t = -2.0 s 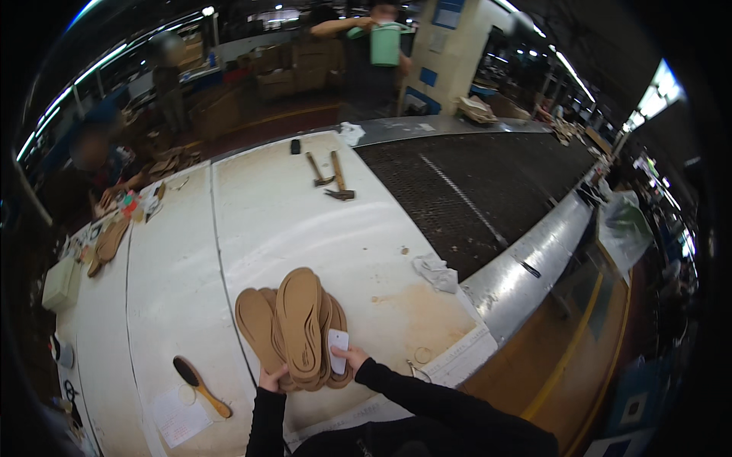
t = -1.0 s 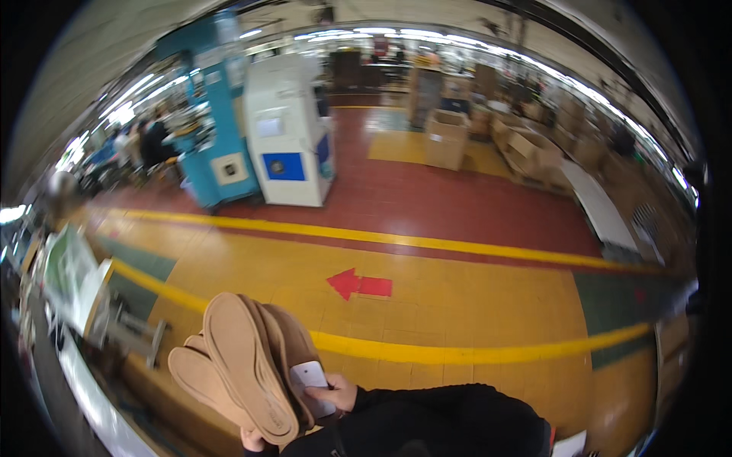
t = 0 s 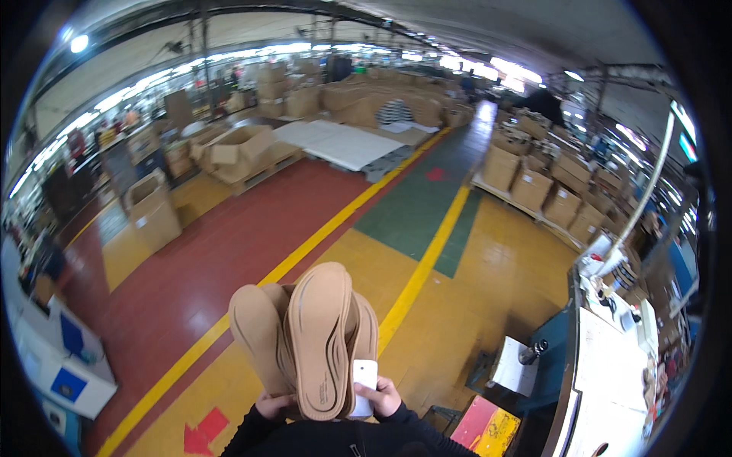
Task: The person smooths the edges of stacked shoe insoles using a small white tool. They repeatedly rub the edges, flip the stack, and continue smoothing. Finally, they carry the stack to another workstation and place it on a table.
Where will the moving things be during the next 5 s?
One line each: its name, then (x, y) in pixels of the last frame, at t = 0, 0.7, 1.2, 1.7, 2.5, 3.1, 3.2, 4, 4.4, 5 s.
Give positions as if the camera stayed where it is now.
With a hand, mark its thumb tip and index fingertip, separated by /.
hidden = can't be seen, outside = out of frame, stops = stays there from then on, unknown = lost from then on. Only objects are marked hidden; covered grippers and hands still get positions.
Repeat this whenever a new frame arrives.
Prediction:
stack of tan shoe insoles: (311, 340) (446, 221) (494, 193) (544, 198) (599, 225) (636, 260) (639, 264) (669, 318) (675, 341) hidden
small white tool: (364, 385) (459, 257) (504, 219) (544, 214) (597, 235) (632, 267) (636, 270) (664, 321) (671, 340) hidden
left hand: (294, 401)/(296, 377) (420, 238)/(425, 229) (478, 200)/(482, 198) (528, 195)/(534, 196) (587, 219)/(590, 222) (626, 252)/(629, 255) (630, 257)/(633, 260) (664, 307)/(666, 311) (671, 331)/(671, 335) unknown
right hand: (354, 386)/(348, 381) (455, 252)/(453, 249) (501, 217)/(500, 214) (542, 212)/(542, 212) (595, 233)/(595, 233) (631, 264)/(631, 265) (636, 268)/(635, 268) (663, 319)/(663, 319) (672, 339)/(671, 340) unknown

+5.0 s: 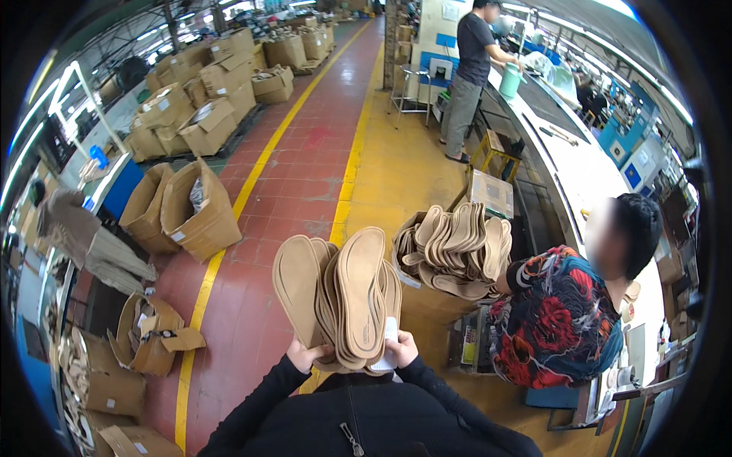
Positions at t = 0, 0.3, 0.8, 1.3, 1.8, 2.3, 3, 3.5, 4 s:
stack of tan shoe insoles: (341, 299) (361, 233) (402, 214) (401, 229) (403, 234) (399, 226) (401, 210) (398, 224) (436, 215)
small white tool: (388, 340) (392, 283) (412, 260) (395, 261) (404, 267) (415, 252) (433, 226) (409, 255) (423, 287)
left hand: (329, 350)/(321, 320) (342, 282)/(342, 261) (378, 247)/(381, 235) (382, 258)/(374, 249) (383, 260)/(376, 255) (371, 248)/(373, 242) (380, 249)/(373, 248) (375, 251)/(370, 245) (429, 248)/(423, 235)
right hand: (381, 339)/(376, 337) (386, 283)/(382, 280) (411, 258)/(409, 259) (392, 260)/(408, 253) (400, 266)/(405, 266) (383, 260)/(398, 246) (423, 233)/(437, 220) (408, 265)/(412, 253) (414, 285)/(425, 286)

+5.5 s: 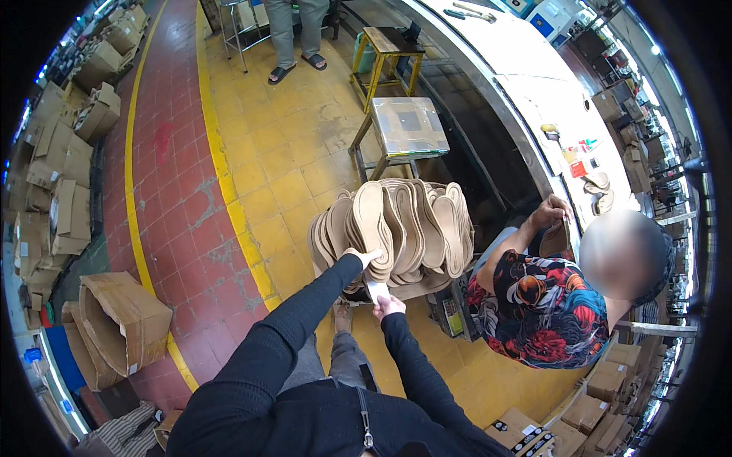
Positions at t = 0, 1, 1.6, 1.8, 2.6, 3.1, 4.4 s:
stack of tan shoe insoles: (368, 232) (342, 242) stops
left hand: (382, 251)/(363, 264) (340, 295)/(316, 272) (250, 405)/(247, 406) (247, 427)/(251, 429) (241, 439)/(249, 439) (219, 407)/(226, 409) (158, 140)/(157, 141)
right hand: (376, 299)/(379, 293) (386, 322)/(389, 320) (314, 300)/(317, 293) (247, 325)/(250, 318) (199, 366)/(199, 360) (256, 303)/(259, 294) (240, 230)/(248, 236)

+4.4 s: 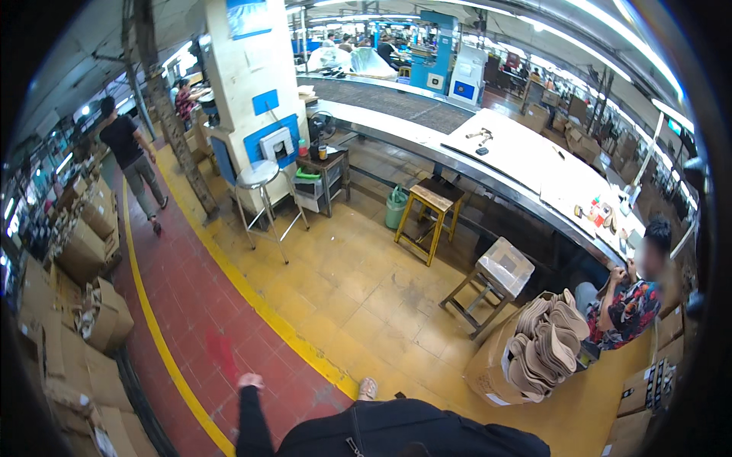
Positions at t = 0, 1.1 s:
left hand: (261, 377)/(260, 378) (342, 244)/(337, 248)
right hand: (422, 416)/(429, 416) (442, 238)/(446, 239)

